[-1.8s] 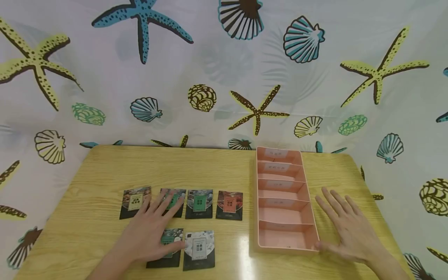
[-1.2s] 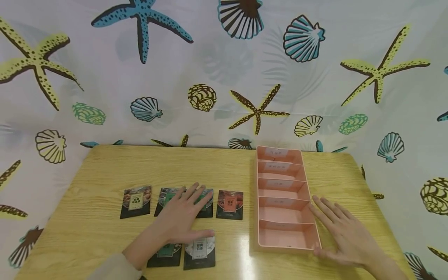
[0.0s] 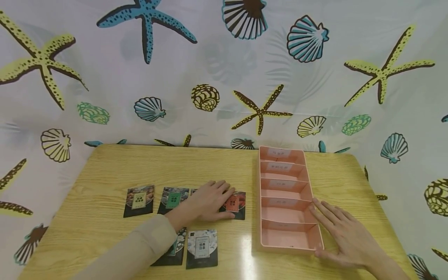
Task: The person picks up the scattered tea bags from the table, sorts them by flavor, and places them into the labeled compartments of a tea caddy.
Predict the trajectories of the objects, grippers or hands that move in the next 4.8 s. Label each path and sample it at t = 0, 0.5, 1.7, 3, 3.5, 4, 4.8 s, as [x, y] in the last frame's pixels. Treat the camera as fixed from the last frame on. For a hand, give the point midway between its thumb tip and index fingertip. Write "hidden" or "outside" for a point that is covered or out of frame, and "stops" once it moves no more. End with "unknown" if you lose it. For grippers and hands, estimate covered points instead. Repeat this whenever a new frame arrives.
red tea bag packet: [232, 205] [233, 205] [233, 202] [233, 195] [246, 191] [262, 195] [282, 205]
left hand: [223, 196] [223, 197] [222, 191] [225, 184] [236, 179] [251, 182] [269, 194]

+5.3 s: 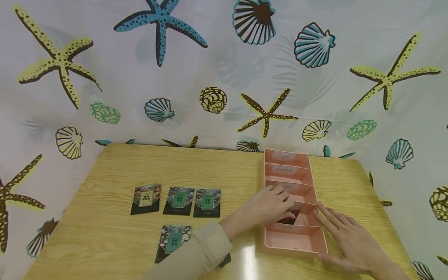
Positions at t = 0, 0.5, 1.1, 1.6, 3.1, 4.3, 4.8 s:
white tea bag packet: [207, 248] [207, 248] [207, 248] [207, 248] [207, 247] [214, 238] [219, 236]
left hand: [273, 203] [272, 204] [251, 205] [230, 215] [203, 229] [208, 221] [211, 218]

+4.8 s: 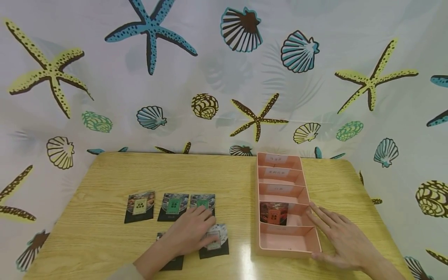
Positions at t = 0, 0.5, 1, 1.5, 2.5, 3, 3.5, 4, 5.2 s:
white tea bag packet: [214, 240] [219, 233] [226, 221] [236, 207] [252, 187] [266, 184] [274, 185] [275, 194] [272, 195]
left hand: [206, 223] [210, 217] [217, 207] [225, 195] [240, 177] [253, 175] [261, 176] [262, 185] [250, 185]

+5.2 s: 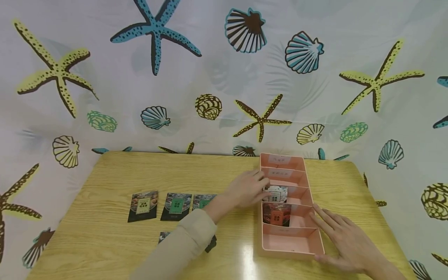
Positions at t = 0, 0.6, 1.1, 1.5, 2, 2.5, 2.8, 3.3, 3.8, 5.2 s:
green tea bag packet: [204, 205] [204, 205] [204, 205] [204, 205] [205, 208] [205, 209] [206, 208] [207, 211] [207, 213] [232, 212]
left hand: [252, 185] [232, 183] [217, 187] [209, 192] [202, 194] [201, 194] [202, 193] [204, 193] [204, 194] [223, 192]

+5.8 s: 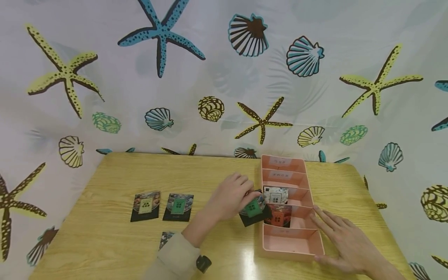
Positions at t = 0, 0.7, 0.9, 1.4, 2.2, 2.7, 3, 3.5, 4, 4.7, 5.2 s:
green tea bag packet: [253, 208] [277, 218] [281, 224] [283, 236] [279, 240] stops
teal tea bag packet with white flower pattern: [167, 240] [167, 240] [167, 240] [167, 240] [167, 240] [167, 240] [167, 240] [167, 240] [167, 240] [167, 240] [177, 249]
left hand: [240, 189] [263, 197] [267, 202] [269, 214] [266, 217] [249, 213] [238, 217] [214, 221] [196, 229] [180, 231] [176, 231]

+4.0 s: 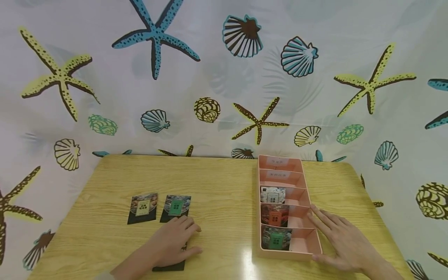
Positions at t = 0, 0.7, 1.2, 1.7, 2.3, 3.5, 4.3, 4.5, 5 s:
teal tea bag packet with white flower pattern: [171, 260] [171, 260] [168, 250] [168, 249] [172, 246] [196, 235] [222, 212] [229, 203] [235, 186]
left hand: [193, 230] [177, 233] [173, 232] [174, 232] [177, 228] [203, 212] [222, 192] [226, 186] [230, 171]

